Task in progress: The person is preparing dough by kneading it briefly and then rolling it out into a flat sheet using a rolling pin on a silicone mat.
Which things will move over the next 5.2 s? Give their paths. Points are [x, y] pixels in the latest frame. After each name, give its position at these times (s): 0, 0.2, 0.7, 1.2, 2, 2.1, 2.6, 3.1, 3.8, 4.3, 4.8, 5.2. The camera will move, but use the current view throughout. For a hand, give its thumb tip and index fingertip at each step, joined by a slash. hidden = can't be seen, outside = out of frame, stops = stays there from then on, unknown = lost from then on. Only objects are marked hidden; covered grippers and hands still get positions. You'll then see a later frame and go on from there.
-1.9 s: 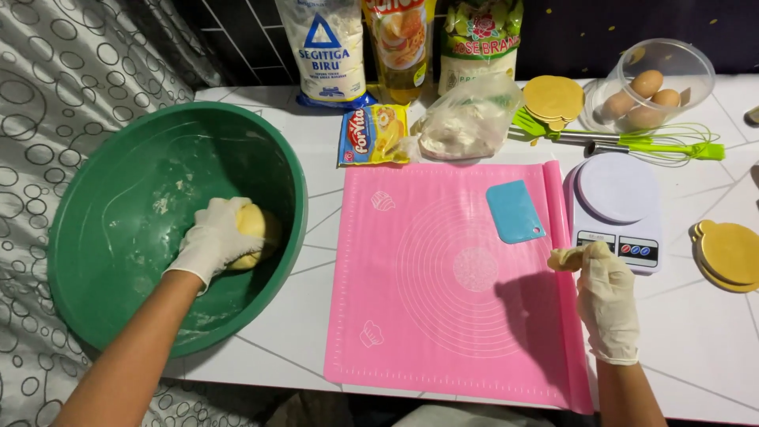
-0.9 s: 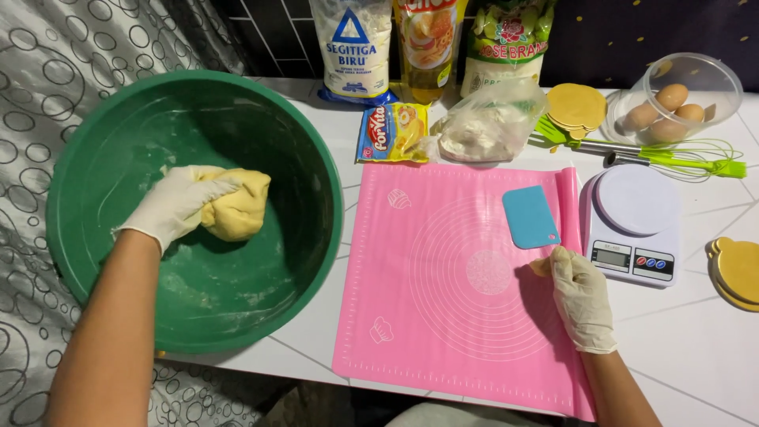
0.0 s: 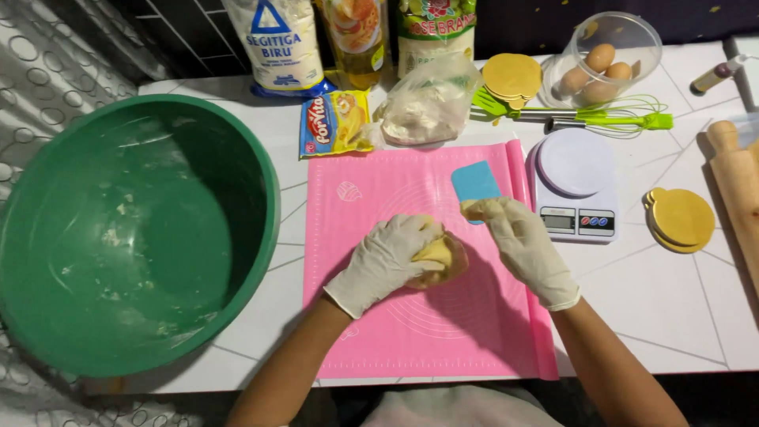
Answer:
yellow dough: [429, 255] [429, 246] [407, 240] [421, 242] [413, 225] [420, 212] [420, 234] [411, 240] [409, 214] [408, 228] stops
left hand: [445, 267]/[440, 231] [386, 215]/[385, 179] [384, 243]/[381, 203] [425, 214]/[416, 185] [402, 228]/[389, 182] [415, 237]/[396, 179] [403, 200]/[407, 210] [382, 187]/[380, 175] [331, 179]/[349, 159] [355, 177]/[350, 156] [357, 190]/[351, 175] [379, 210]/[365, 190]
right hand: [487, 206]/[469, 211] [476, 210]/[458, 199] [391, 268]/[384, 217] [419, 222]/[410, 204] [412, 256]/[401, 196] [418, 217]/[414, 178] [424, 216]/[426, 188] [403, 194]/[403, 194] [373, 206]/[381, 221] [361, 250]/[367, 195] [366, 221]/[369, 197] [415, 168]/[418, 154]

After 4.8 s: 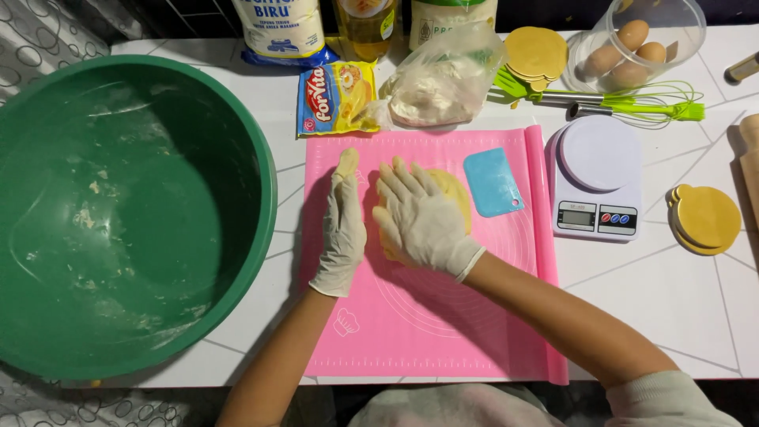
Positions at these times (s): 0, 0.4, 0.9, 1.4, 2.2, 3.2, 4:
yellow dough: [425, 216] [418, 215] [425, 221] [434, 229] [423, 249] [422, 246] [427, 235]
left hand: [364, 177]/[358, 160] [388, 202]/[373, 177] [420, 224]/[401, 186] [436, 234]/[425, 195] [364, 188]/[370, 158] [416, 211]/[410, 168] [389, 191]/[391, 159]
right hand: [373, 213]/[377, 186] [430, 155]/[433, 139] [433, 201]/[452, 152] [426, 199]/[433, 172] [371, 281]/[366, 233] [416, 208]/[409, 169] [377, 276]/[379, 221]

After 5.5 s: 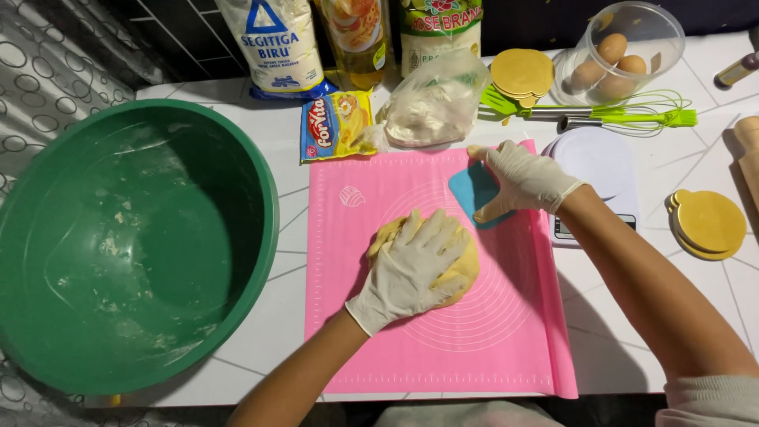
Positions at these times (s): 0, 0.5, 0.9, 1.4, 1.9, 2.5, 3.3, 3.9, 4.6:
blue plastic dough scraper: [479, 195] [486, 177] [482, 160] [481, 171] [483, 171] [480, 159] [481, 156] [573, 157] [539, 164]
left hand: [465, 282]/[463, 237] [428, 240]/[430, 207] [402, 237]/[407, 205] [398, 235]/[403, 205] [459, 213]/[465, 189] [468, 212]/[469, 188] [477, 181]/[453, 143] [467, 275]/[466, 217] [473, 282]/[469, 223]
right hand: [473, 226]/[474, 153] [486, 195]/[498, 132] [485, 160]/[493, 132] [489, 185]/[494, 141] [499, 147]/[506, 155] [490, 145]/[498, 136] [471, 133]/[487, 141] [590, 146]/[589, 135] [557, 155]/[558, 147]

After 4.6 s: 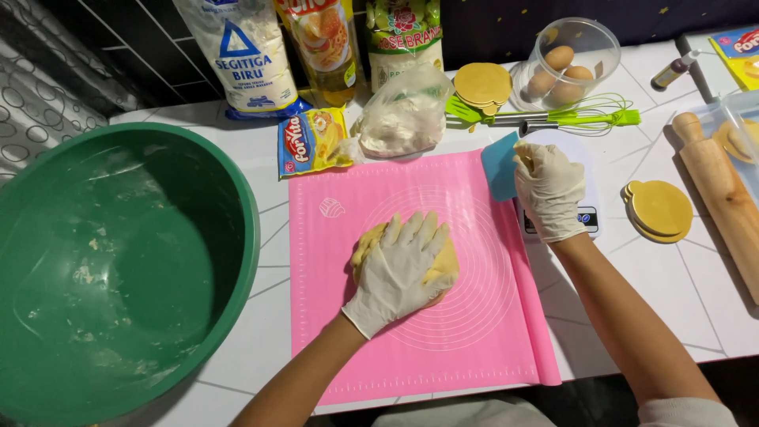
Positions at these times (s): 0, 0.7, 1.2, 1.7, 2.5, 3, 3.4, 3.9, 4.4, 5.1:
blue plastic dough scraper: [505, 167] [521, 168] stops
wooden rolling pin: [726, 213] [726, 213] [726, 213] [726, 213] [719, 194] [591, 225] [403, 270] [403, 247] [420, 265] [421, 267]
left hand: [453, 282]/[445, 227] [439, 266]/[421, 218] [400, 251]/[390, 217] [409, 239]/[410, 214] [406, 257]/[414, 220] [320, 260]/[324, 213] [381, 258]/[374, 236] [387, 223]/[374, 193] [393, 265]/[384, 230] [391, 263]/[383, 229]
right hand: [521, 159]/[521, 151] [535, 156]/[548, 147] [400, 277]/[398, 229] [474, 242]/[474, 208] [703, 223]/[711, 236] unknown

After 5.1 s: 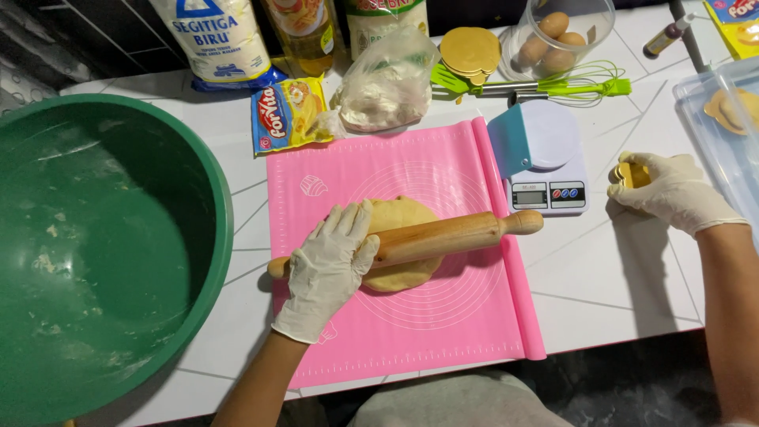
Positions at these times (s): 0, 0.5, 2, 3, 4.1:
wooden rolling pin: [407, 244] [401, 250] [414, 240] [399, 205] [356, 261]
stack of round gold cake boards: [645, 180] [645, 186] [639, 206] [479, 43] [467, 45]
left hand: [375, 240]/[367, 205] [376, 242]/[366, 205] [376, 240]/[364, 202] [377, 235]/[362, 198] [355, 266]/[340, 211]
right hand: [612, 192]/[621, 166] [617, 203]/[618, 187] [644, 208]/[636, 178] [494, 32]/[475, 16] [402, 260]/[406, 211]

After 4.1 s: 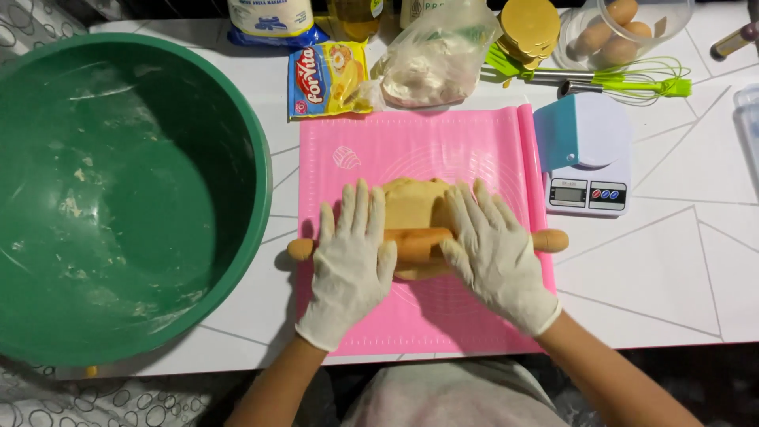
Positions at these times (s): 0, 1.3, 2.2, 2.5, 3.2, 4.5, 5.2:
wooden rolling pin: [427, 246] [421, 193] [427, 244] [421, 179] [424, 238] [425, 229] [430, 248]
left hand: [389, 245]/[379, 187] [394, 156]/[369, 114] [403, 268]/[374, 218] [394, 129]/[362, 77] [384, 243]/[370, 209] [391, 198]/[359, 141] [405, 271]/[385, 228]
right hand: [439, 244]/[449, 194] [430, 157]/[449, 141] [447, 259]/[470, 210] [440, 134]/[455, 99] [454, 246]/[469, 199] [471, 189]/[476, 154] [460, 257]/[463, 220]

